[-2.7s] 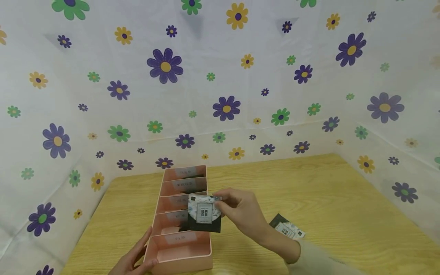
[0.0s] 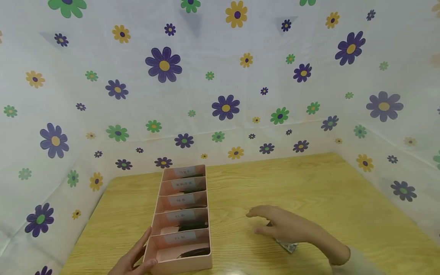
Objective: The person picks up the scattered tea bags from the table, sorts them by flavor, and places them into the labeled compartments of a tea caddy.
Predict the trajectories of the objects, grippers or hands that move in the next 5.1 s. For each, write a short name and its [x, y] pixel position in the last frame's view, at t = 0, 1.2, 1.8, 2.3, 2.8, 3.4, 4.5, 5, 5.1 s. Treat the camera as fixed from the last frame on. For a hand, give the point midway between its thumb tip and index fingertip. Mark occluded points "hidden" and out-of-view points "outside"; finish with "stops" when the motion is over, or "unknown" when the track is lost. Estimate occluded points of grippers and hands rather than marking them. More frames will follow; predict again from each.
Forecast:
black and white tea bag packet: [287, 245] [277, 230] [275, 222] [275, 222] [274, 222] [275, 224] [276, 221] [278, 212] [278, 212]
right hand: [249, 220] [275, 233] [271, 215] [270, 211] [272, 221] [270, 218] [273, 213] [277, 201] [278, 199]

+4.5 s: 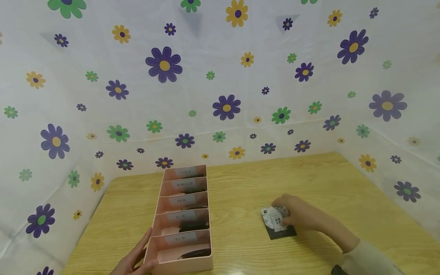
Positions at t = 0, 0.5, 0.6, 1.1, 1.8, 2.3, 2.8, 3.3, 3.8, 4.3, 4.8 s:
black and white tea bag packet: [278, 222] [279, 213] [279, 213] [276, 211] [249, 211] [210, 220] [190, 234] [189, 250] [190, 253] stops
right hand: [274, 214] [278, 201] [279, 200] [279, 196] [255, 198] [219, 209] [200, 228] [195, 247] [197, 254] [200, 252] [203, 249]

